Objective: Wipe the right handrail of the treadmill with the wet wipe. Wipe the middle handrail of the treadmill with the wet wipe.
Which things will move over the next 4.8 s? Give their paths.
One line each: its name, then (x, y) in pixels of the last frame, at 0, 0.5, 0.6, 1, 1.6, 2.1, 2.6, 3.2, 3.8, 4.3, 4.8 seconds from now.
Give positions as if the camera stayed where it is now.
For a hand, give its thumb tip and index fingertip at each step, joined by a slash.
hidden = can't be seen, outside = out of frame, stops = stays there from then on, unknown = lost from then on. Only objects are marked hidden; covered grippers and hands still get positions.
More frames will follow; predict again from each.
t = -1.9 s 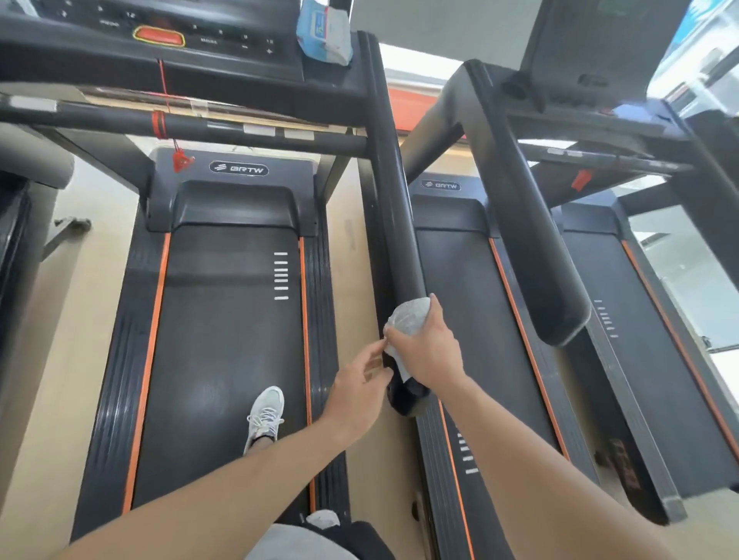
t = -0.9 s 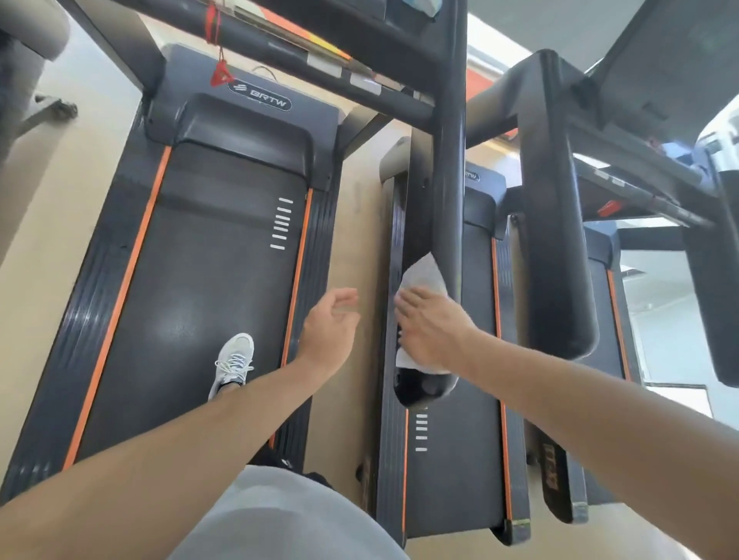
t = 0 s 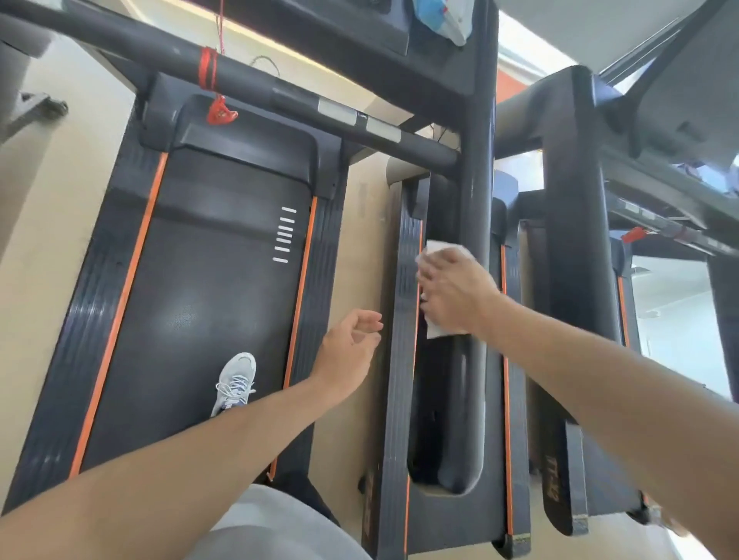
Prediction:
white wet wipe: (441, 281) (425, 335) (443, 249) (427, 326) (431, 249) (447, 411) (414, 521) (354, 481) (307, 245) (463, 109) (402, 154)
left hand: (375, 333)/(382, 319) (366, 313)/(376, 299) (366, 313)/(377, 301) (363, 314)/(384, 302) (375, 322)/(389, 309) (407, 431)/(411, 378) (410, 509)/(408, 460) (354, 462)/(330, 479) (293, 208)/(276, 223) (377, 138)/(386, 101) (367, 154)/(367, 128)
right hand: (426, 296)/(429, 276) (412, 356)/(417, 326) (424, 276)/(428, 247) (420, 355)/(423, 324) (416, 271)/(417, 244) (417, 468)/(418, 416) (417, 509)/(407, 522) (375, 448)/(341, 463) (356, 220)/(323, 230) (436, 133)/(434, 114) (388, 162)/(408, 142)

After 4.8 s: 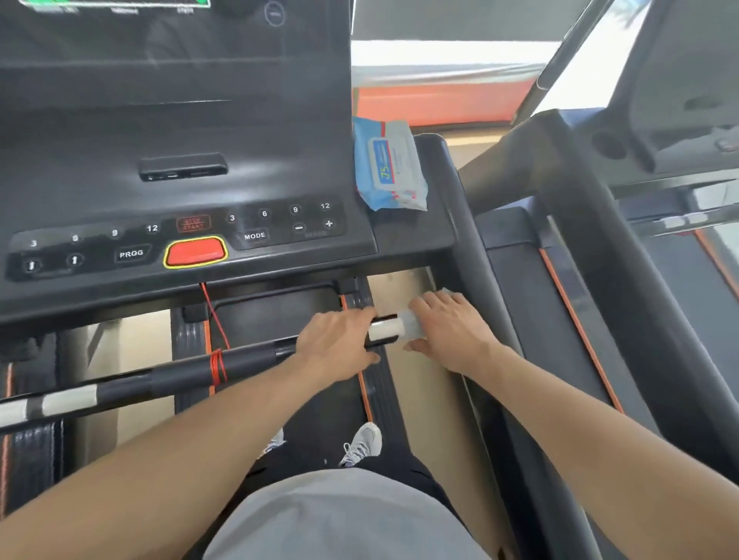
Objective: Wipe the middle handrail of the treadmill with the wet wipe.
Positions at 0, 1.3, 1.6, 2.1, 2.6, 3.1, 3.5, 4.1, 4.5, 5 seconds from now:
white wet wipe: (411, 326) (418, 317) (416, 327) (423, 306) (399, 343) (436, 356) (424, 328) (425, 320) (405, 330) (367, 332)
left hand: (380, 349)/(370, 322) (376, 345)/(367, 321) (382, 350)/(369, 319) (382, 348)/(373, 319) (369, 353)/(379, 298) (412, 350)/(416, 365) (398, 335)/(399, 351) (408, 364)/(411, 358) (390, 377)/(393, 366) (276, 358)/(277, 381)
right hand: (401, 342)/(412, 309) (440, 314)/(429, 302) (419, 348)/(417, 305) (412, 340)/(403, 307) (420, 343)/(393, 322) (461, 310)/(433, 338) (461, 298)/(458, 300) (410, 337)/(426, 305) (396, 343)/(408, 312) (362, 347)/(372, 318)

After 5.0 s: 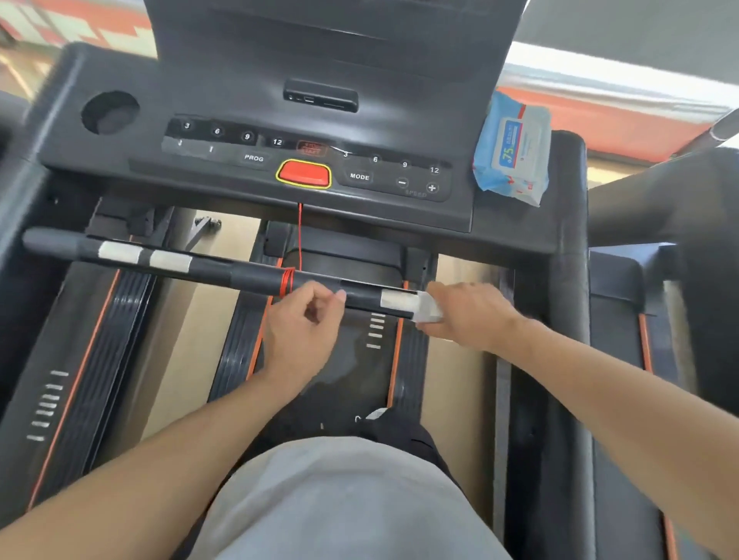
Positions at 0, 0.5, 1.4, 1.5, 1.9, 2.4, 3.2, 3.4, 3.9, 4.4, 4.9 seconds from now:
white wet wipe: (427, 308) (377, 299) (333, 295) (331, 295) (324, 295) (313, 294) (343, 284) (340, 288) (348, 293) (336, 293) (487, 319)
left hand: (339, 292)/(333, 314) (295, 258)/(296, 269) (293, 253)/(314, 240) (291, 252)/(311, 230) (286, 255)/(294, 225) (281, 256)/(286, 254) (316, 264)/(328, 261) (316, 262)/(329, 254) (312, 264)/(330, 266) (310, 275)/(312, 233) (386, 336)/(392, 306)
right hand: (418, 320)/(437, 297) (379, 310)/(390, 294) (326, 307)/(333, 285) (319, 311)/(327, 281) (299, 290)/(302, 269) (315, 272)/(321, 278) (334, 312)/(362, 287) (327, 317)/(356, 286) (333, 310)/(354, 280) (340, 301)/(343, 284) (474, 335)/(488, 311)

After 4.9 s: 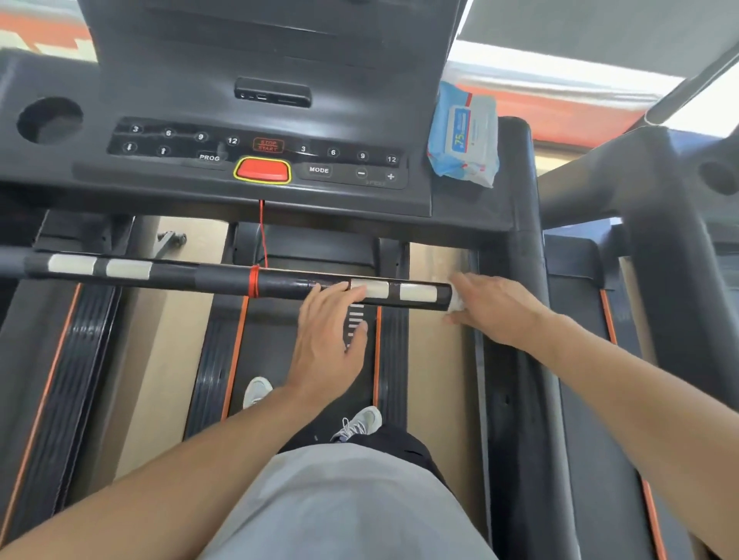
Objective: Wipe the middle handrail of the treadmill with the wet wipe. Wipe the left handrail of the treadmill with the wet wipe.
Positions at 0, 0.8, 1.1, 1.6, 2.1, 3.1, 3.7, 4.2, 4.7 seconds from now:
white wet wipe: (456, 299) (200, 290) (206, 291) (190, 291) (140, 279) (125, 283) (25, 275) (31, 268) (62, 274)
left hand: (360, 323)/(363, 293) (189, 317)/(162, 338) (209, 305)/(194, 306) (180, 305)/(189, 308) (176, 322)/(159, 311) (168, 332)/(157, 323) (65, 357)/(60, 349) (39, 364)/(40, 357) (108, 372)/(107, 366)
right hand: (445, 315)/(456, 292) (216, 238)/(224, 226) (182, 220)/(185, 217) (165, 272)/(195, 254) (126, 290)/(154, 280) (88, 289)/(125, 292) outside/(33, 280) (7, 294)/(37, 268) (91, 291)/(102, 290)

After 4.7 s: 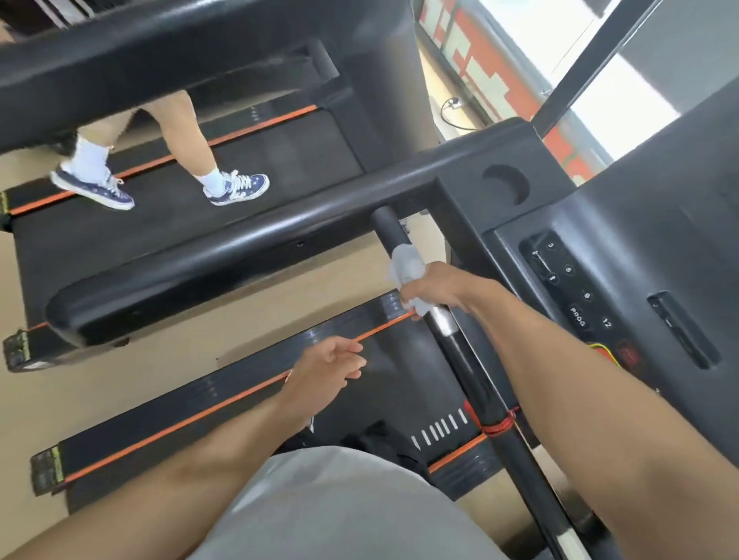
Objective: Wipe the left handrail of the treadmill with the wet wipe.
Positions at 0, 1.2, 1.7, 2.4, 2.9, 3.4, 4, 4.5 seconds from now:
white wet wipe: (409, 275) (408, 294) (438, 348) (436, 343) (463, 375) (440, 337) (385, 229) (388, 238)
left hand: (362, 358)/(364, 352) (383, 385)/(383, 376) (379, 360)/(382, 352) (367, 371)/(372, 364) (410, 409)/(418, 403) (387, 362)/(391, 351) (366, 217)/(371, 202) (384, 161)/(386, 165)
right hand: (408, 301)/(413, 306) (409, 285)/(418, 260) (424, 341)/(427, 341) (423, 340)/(421, 337) (463, 388)/(489, 360) (431, 334)/(434, 310) (378, 218)/(384, 223) (367, 211)/(369, 236)

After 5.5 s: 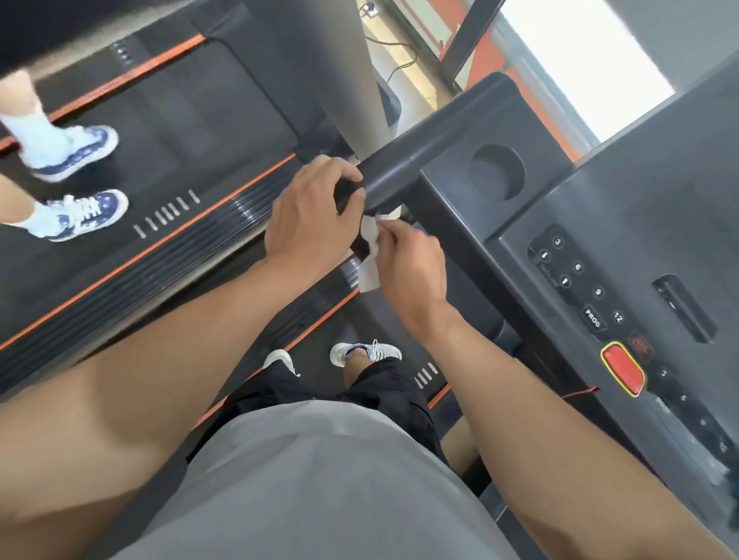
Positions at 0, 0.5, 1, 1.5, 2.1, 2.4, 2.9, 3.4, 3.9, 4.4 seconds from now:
white wet wipe: (371, 249) (374, 244) (370, 253) (410, 243) (399, 258) (381, 231) (368, 236) (381, 260) (444, 270) (459, 276)
left hand: (357, 189)/(355, 181) (357, 198)/(357, 187) (354, 205)/(355, 192) (351, 201)/(355, 194) (353, 204)/(358, 202) (350, 199)/(356, 198) (349, 195)/(355, 194) (345, 202)/(353, 201) (424, 279)/(422, 268) (449, 263)/(453, 263)
right hand: (390, 231)/(369, 246) (373, 261)/(352, 252) (370, 251)/(361, 231) (407, 242)/(402, 252) (400, 273)/(384, 285) (385, 249)/(369, 259) (363, 253)/(349, 241) (388, 299)/(375, 285) (445, 286)/(442, 268) (467, 290)/(469, 279)

